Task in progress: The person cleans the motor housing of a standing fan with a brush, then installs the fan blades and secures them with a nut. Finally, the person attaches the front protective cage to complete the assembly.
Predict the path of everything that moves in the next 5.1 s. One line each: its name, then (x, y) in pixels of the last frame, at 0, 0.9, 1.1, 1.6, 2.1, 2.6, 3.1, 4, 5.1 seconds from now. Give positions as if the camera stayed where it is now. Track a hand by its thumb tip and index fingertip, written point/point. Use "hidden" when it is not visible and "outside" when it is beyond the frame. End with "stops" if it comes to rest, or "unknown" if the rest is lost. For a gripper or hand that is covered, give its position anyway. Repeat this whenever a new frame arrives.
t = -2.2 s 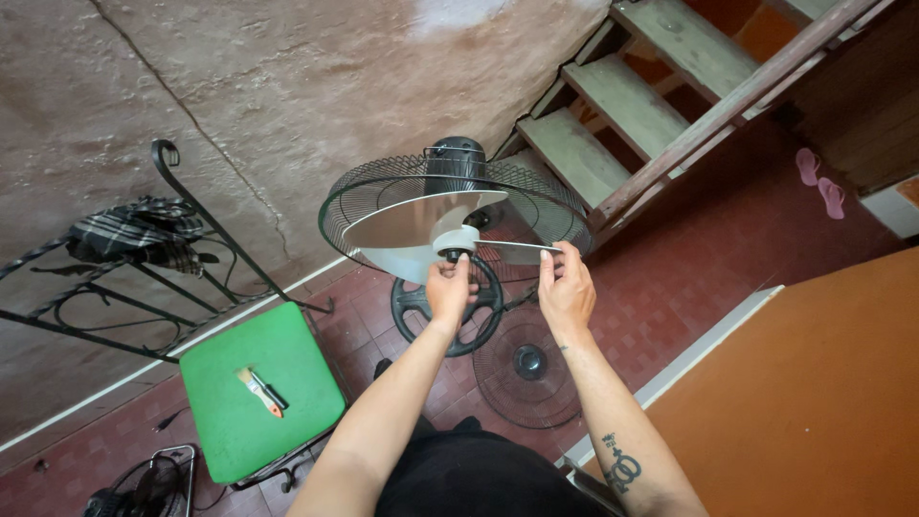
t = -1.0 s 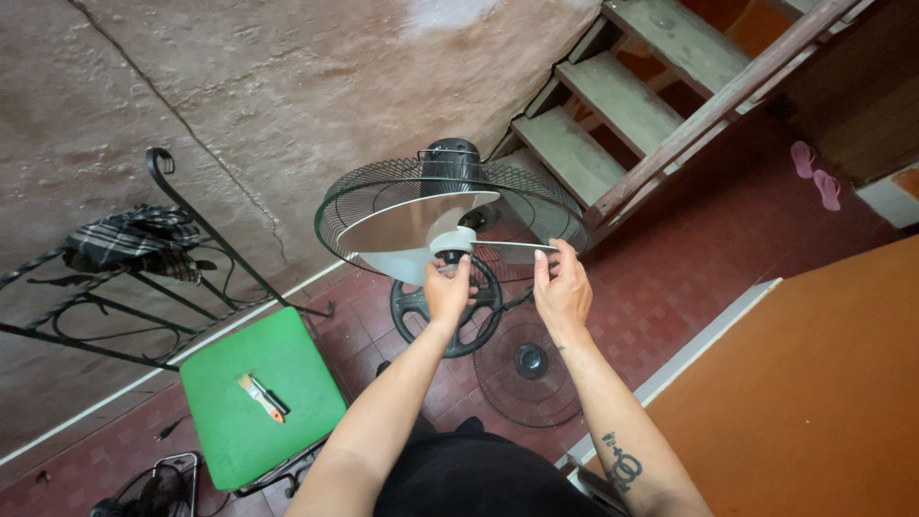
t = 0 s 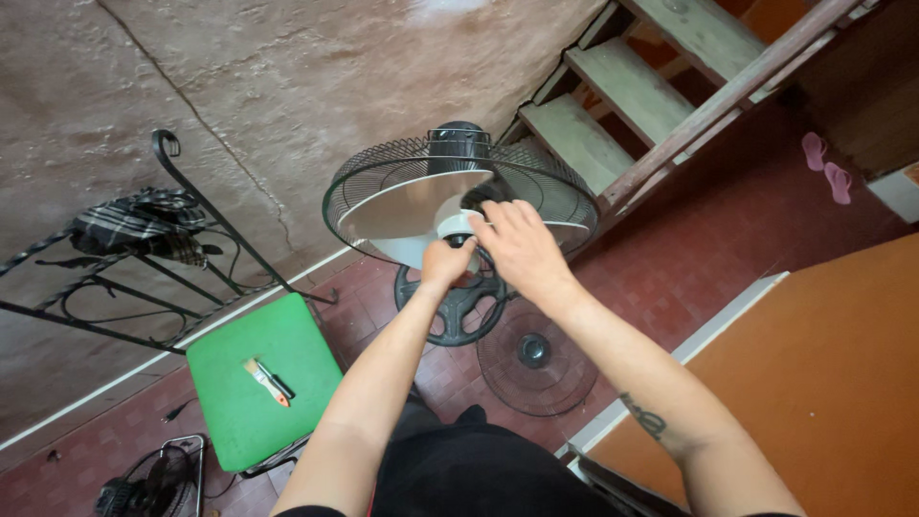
black wire front fan cage: (534, 352) (534, 352) (534, 352) (534, 352) (534, 352) (534, 352) (534, 352) (542, 380) (399, 373)
left hand: (474, 240)/(465, 263) (462, 244)/(462, 256) (462, 246)/(460, 259) (474, 265)/(464, 272) (533, 349)/(528, 302) (525, 371)/(528, 333) (501, 388)/(519, 355) (511, 415)/(518, 407) (307, 397)/(308, 425)
right hand: (489, 242)/(473, 214) (520, 265)/(508, 232) (515, 278)/(507, 240) (519, 305)/(529, 268) (578, 376)/(608, 362) (562, 390)/(585, 385) (545, 403)/(557, 414) (575, 428)/(565, 444) (503, 294)/(506, 267)

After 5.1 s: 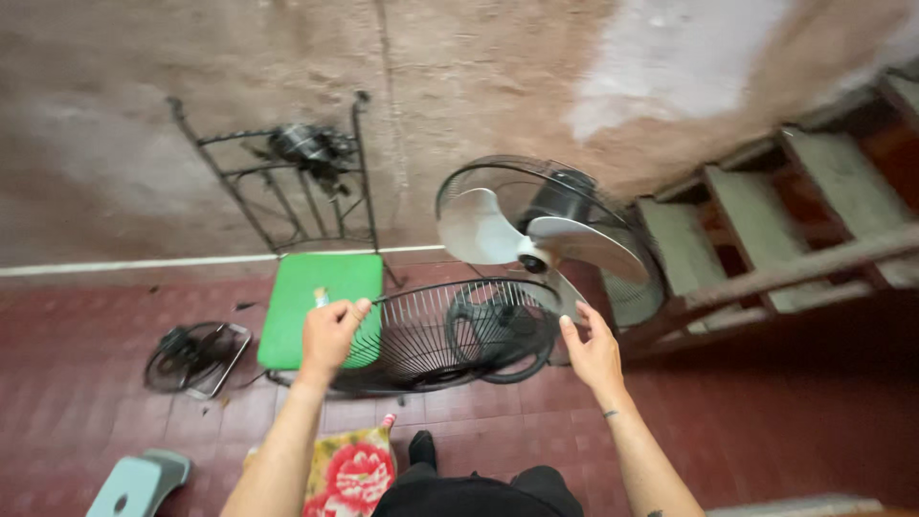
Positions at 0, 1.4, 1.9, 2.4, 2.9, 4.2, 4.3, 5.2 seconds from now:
black wire front fan cage: (438, 345) (510, 391) (553, 370) (533, 375) (509, 393) (472, 379) (487, 379) (498, 397)
left hand: (365, 305)/(353, 329) (567, 312)/(545, 324) (420, 338)/(422, 381) (401, 338)/(398, 347) (535, 311)/(517, 337) (286, 408)/(293, 401) (327, 381)/(319, 373) (544, 370)/(516, 357)
right hand: (563, 320)/(577, 302) (552, 315)/(530, 324) (646, 290)/(616, 311) (629, 307)/(620, 320) (576, 294)/(547, 314) (588, 282)/(580, 296) (585, 291)/(578, 305) (557, 348)/(551, 349)

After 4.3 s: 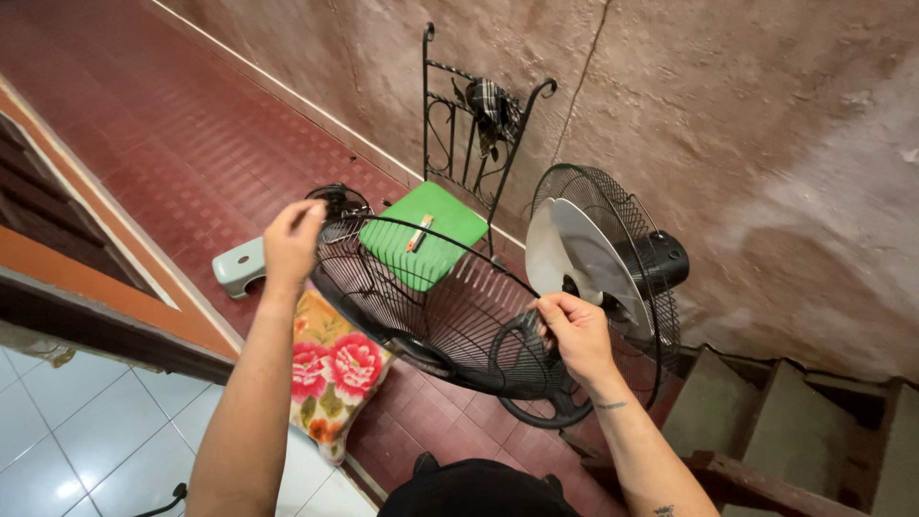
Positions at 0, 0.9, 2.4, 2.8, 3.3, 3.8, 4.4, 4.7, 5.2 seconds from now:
black wire front fan cage: (431, 316) (434, 343) (426, 304) (449, 296) (488, 300) (520, 256) (524, 233) (521, 231) (521, 225)
left hand: (317, 209)/(320, 204) (461, 332)/(449, 304) (376, 201)/(377, 198) (478, 241)/(485, 235) (518, 209)/(522, 204) (528, 169)/(536, 151) (533, 177)/(554, 136) stops
right hand: (544, 303)/(531, 311) (491, 332)/(490, 333) (553, 303)/(544, 314) (544, 308)/(534, 318) (595, 321)/(597, 313) (614, 288)/(618, 282) (612, 284)/(619, 278) (612, 280)/(620, 277) (609, 255)/(618, 256)

